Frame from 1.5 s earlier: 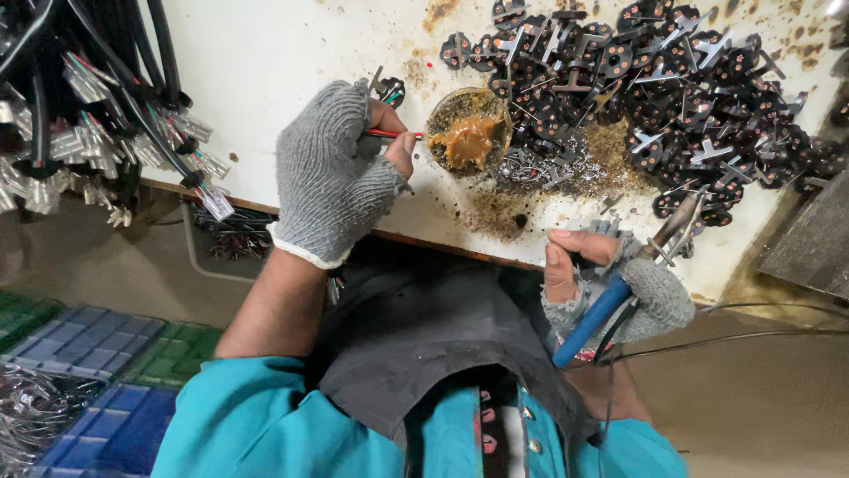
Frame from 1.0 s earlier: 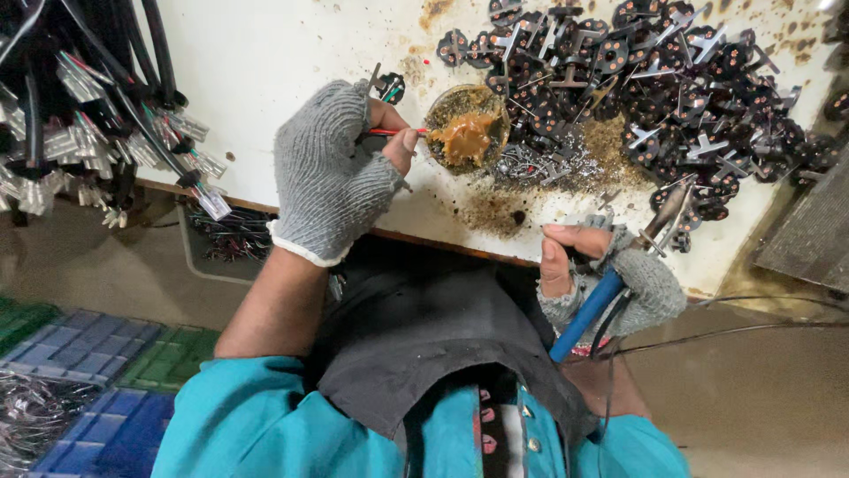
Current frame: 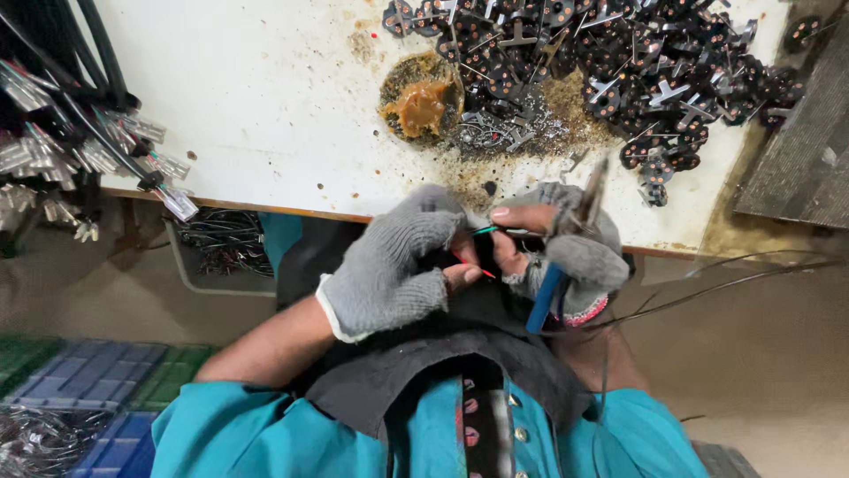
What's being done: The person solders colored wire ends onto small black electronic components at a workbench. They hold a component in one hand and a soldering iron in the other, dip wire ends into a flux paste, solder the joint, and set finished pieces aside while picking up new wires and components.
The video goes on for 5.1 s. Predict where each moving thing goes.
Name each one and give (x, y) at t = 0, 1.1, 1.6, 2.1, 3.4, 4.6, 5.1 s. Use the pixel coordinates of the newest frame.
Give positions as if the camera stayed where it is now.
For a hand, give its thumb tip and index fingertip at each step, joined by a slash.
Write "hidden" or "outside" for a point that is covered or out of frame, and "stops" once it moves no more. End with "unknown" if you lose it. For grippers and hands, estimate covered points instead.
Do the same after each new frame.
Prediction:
blue-handled soldering iron: (566, 246) (522, 224) (519, 228) (529, 282) (524, 280) (524, 282) (600, 149)
black cable with red and green wires: (464, 242) (444, 213) (451, 204) (453, 202) (457, 201) (457, 201) (464, 201)
small round black plug insert: (501, 230) (463, 201) stops
left hand: (469, 281)/(458, 263) (434, 241)/(436, 204) (449, 210)/(440, 202) (447, 218)/(441, 205) (452, 217)/(447, 200) (455, 219)/(447, 199) (453, 218)/(455, 193)
right hand: (491, 238)/(503, 222) (479, 223)/(481, 207) (472, 244)/(480, 202) (497, 276)/(503, 254) (499, 273)/(501, 247) (504, 272)/(508, 252) (529, 139)/(592, 116)

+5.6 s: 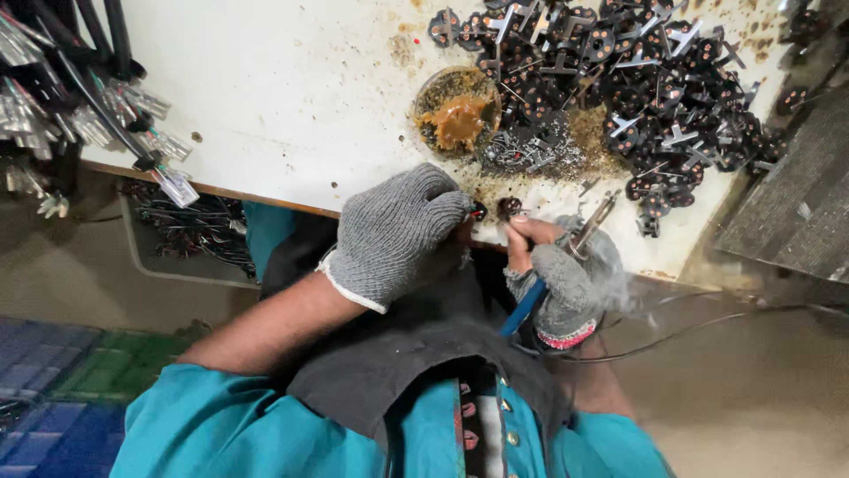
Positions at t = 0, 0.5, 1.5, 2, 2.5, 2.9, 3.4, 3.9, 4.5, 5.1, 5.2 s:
blue-handled soldering iron: (560, 263) (552, 239) (556, 255) (562, 262) (554, 240) (550, 245) (548, 247) (578, 269) (589, 308) (557, 295) (561, 294)
black cable with red and green wires: (470, 215) (469, 213) (467, 217) (438, 242) (475, 112) outside outside outside hidden hidden hidden
small round black plug insert: (478, 211) (476, 211) (477, 217) (501, 238) hidden hidden hidden hidden hidden hidden hidden
black cable with red and green wires: hidden hidden hidden hidden hidden hidden outside (410, 222) (430, 298) (470, 269) (468, 271)
left hand: (461, 233)/(463, 210) (463, 228)/(461, 208) (458, 232)/(455, 217) (413, 262)/(427, 220) (592, 171)/(686, 58) (296, 113)/(271, 78) (76, 7)/outside (337, 262)/(345, 244) (376, 319)/(382, 286) (473, 284)/(463, 260) (472, 283)/(466, 267)
right hand: (517, 221)/(523, 219) (515, 209)/(516, 196) (483, 255)/(511, 220) (497, 246)/(515, 208) (531, 219)/(537, 186) (507, 222)/(512, 197) (502, 220)/(510, 198) (509, 254)/(533, 227) (513, 289)/(513, 273) (489, 267)/(483, 244) (493, 272)/(492, 251)

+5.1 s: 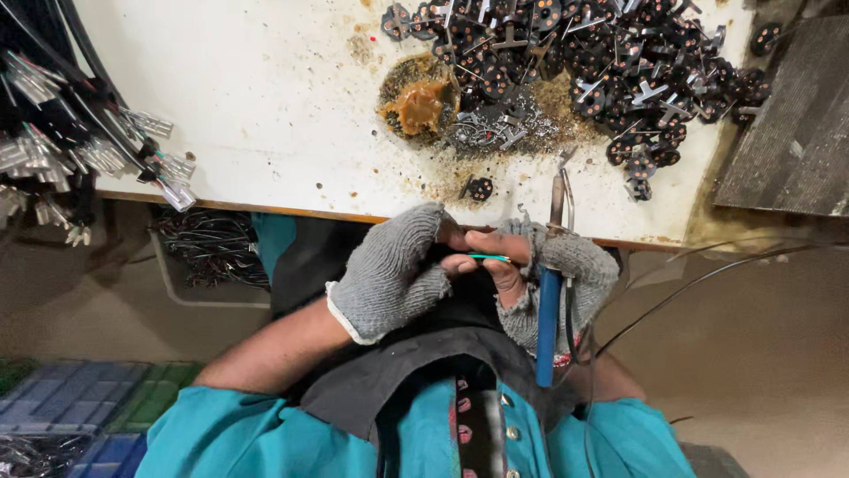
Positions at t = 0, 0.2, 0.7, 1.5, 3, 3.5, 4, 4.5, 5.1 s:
blue-handled soldering iron: (552, 271) (559, 271) (568, 272) (569, 262) (554, 239) (575, 240) (554, 206) (534, 215) (564, 250)
black cable with red and green wires: (462, 255) (461, 257) (464, 247) (453, 247) (452, 245) (395, 222) (353, 124) (350, 127) (439, 210)
left hand: (466, 269)/(453, 246) (463, 267)/(456, 252) (459, 251)/(459, 242) (462, 261)/(464, 226) (464, 259)/(452, 242) (407, 204)/(395, 203) (382, 128)/(364, 125) (380, 126)/(367, 124) (450, 222)/(442, 208)
right hand: (481, 251)/(473, 229) (488, 257)/(486, 237) (488, 260)/(502, 247) (494, 260)/(503, 249) (480, 248)/(496, 236) (499, 222)/(528, 215) (495, 193)/(511, 185) (482, 208)/(491, 178) (523, 277)/(523, 230)

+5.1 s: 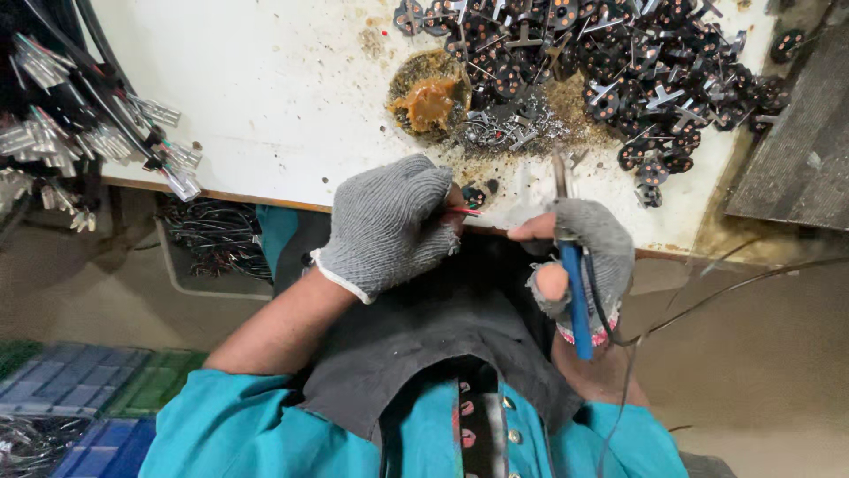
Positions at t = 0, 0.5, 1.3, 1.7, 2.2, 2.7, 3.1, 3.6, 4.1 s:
blue-handled soldering iron: (572, 255) (551, 271) (537, 284) (516, 285) (532, 281) (519, 285) (531, 280) (567, 224) (602, 235)
right hand: (529, 281)/(530, 233) (517, 260)/(525, 232) (506, 274)/(506, 248) (492, 274)/(512, 273) (507, 274)/(510, 250) (494, 264)/(503, 261) (505, 266)/(511, 243) (521, 214)/(551, 178) (518, 214)/(521, 208)

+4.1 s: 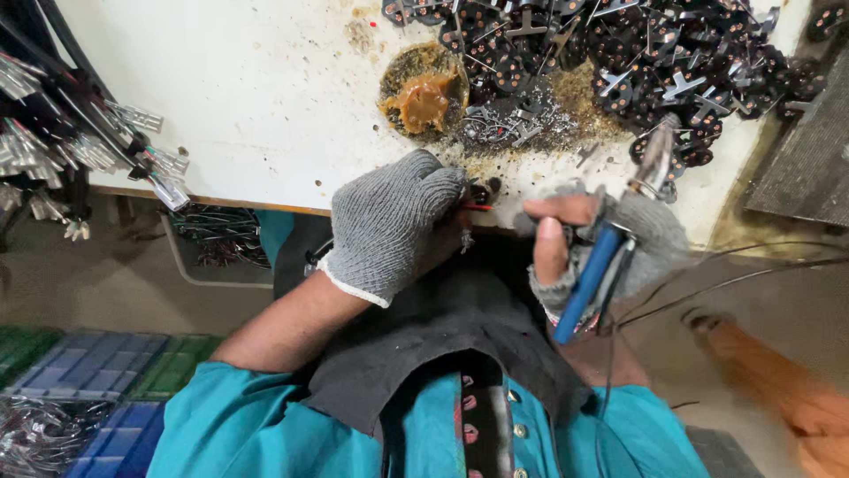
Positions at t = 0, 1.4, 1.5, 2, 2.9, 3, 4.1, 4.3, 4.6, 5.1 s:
blue-handled soldering iron: (613, 232) (566, 236) (565, 236) (571, 245) (589, 218) (585, 218) (576, 212) (572, 216) (565, 213) (559, 210)
small round black plug insert: (478, 194) (478, 191) (476, 189) (458, 184) (344, 72) (344, 72) (347, 66) stops
black cable with red and green wires: (462, 206) (464, 219) (462, 221) (448, 232) (331, 113) (331, 112) (331, 104) (334, 103) (329, 100) (336, 101)
left hand: (460, 220)/(452, 196) (452, 252)/(472, 214) (451, 254)/(472, 212) (451, 254)/(456, 224) (367, 118)/(344, 118) (368, 115)/(346, 112) (361, 107)/(344, 105) (361, 106)/(345, 103) (359, 104)/(342, 100) (362, 107)/(350, 102)
right hand: (523, 210)/(526, 204) (492, 226)/(504, 228) (490, 226)/(502, 230) (493, 238)/(503, 228) (515, 190)/(531, 189) (513, 192)/(542, 192) (509, 186)/(522, 180) (507, 191)/(523, 187) (506, 186)/(513, 185) (501, 191)/(502, 187)

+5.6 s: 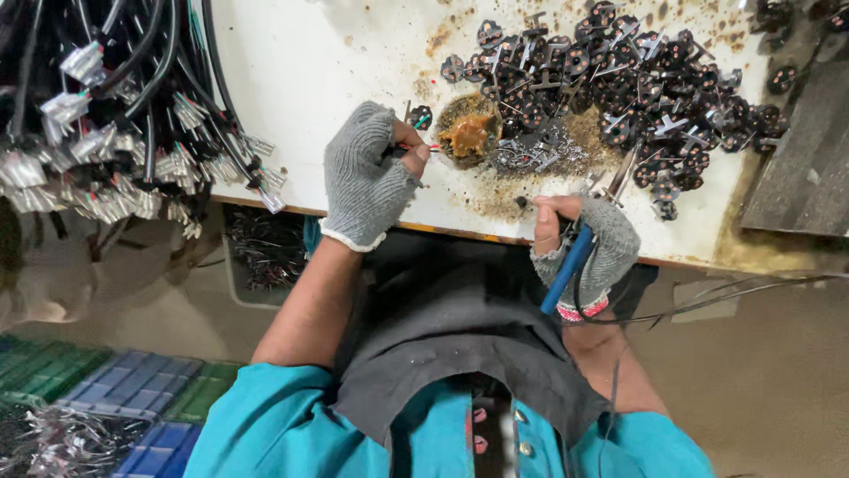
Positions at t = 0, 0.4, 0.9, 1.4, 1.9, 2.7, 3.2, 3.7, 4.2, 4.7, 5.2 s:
blue-handled soldering iron: (589, 230) (590, 220) (576, 232) (569, 243) (534, 238) (538, 236) (538, 235) (539, 234) (545, 289) (528, 295) (526, 291)
small round black plug insert: (419, 117) (416, 116) (439, 190) (509, 233) (501, 226) (487, 215) stops
black cable with red and green wires: (398, 150) (401, 141) (411, 206) (482, 240) (482, 260) (468, 221) stops
left hand: (422, 150)/(411, 147) (424, 145)/(412, 139) (429, 214)/(420, 208) (491, 252)/(484, 251) (477, 273)/(472, 258) (478, 226)/(468, 215) (479, 229)/(471, 216) (480, 223)/(471, 211) stops
right hand: (545, 204)/(550, 204) (548, 194)/(551, 198) (522, 215)/(534, 204) (511, 243)/(521, 228) (496, 239)/(504, 223) (499, 230)/(502, 206) (489, 237)/(502, 207) (486, 237)/(500, 208) (512, 278)/(517, 262) (506, 275)/(523, 294) (507, 274)/(517, 288)

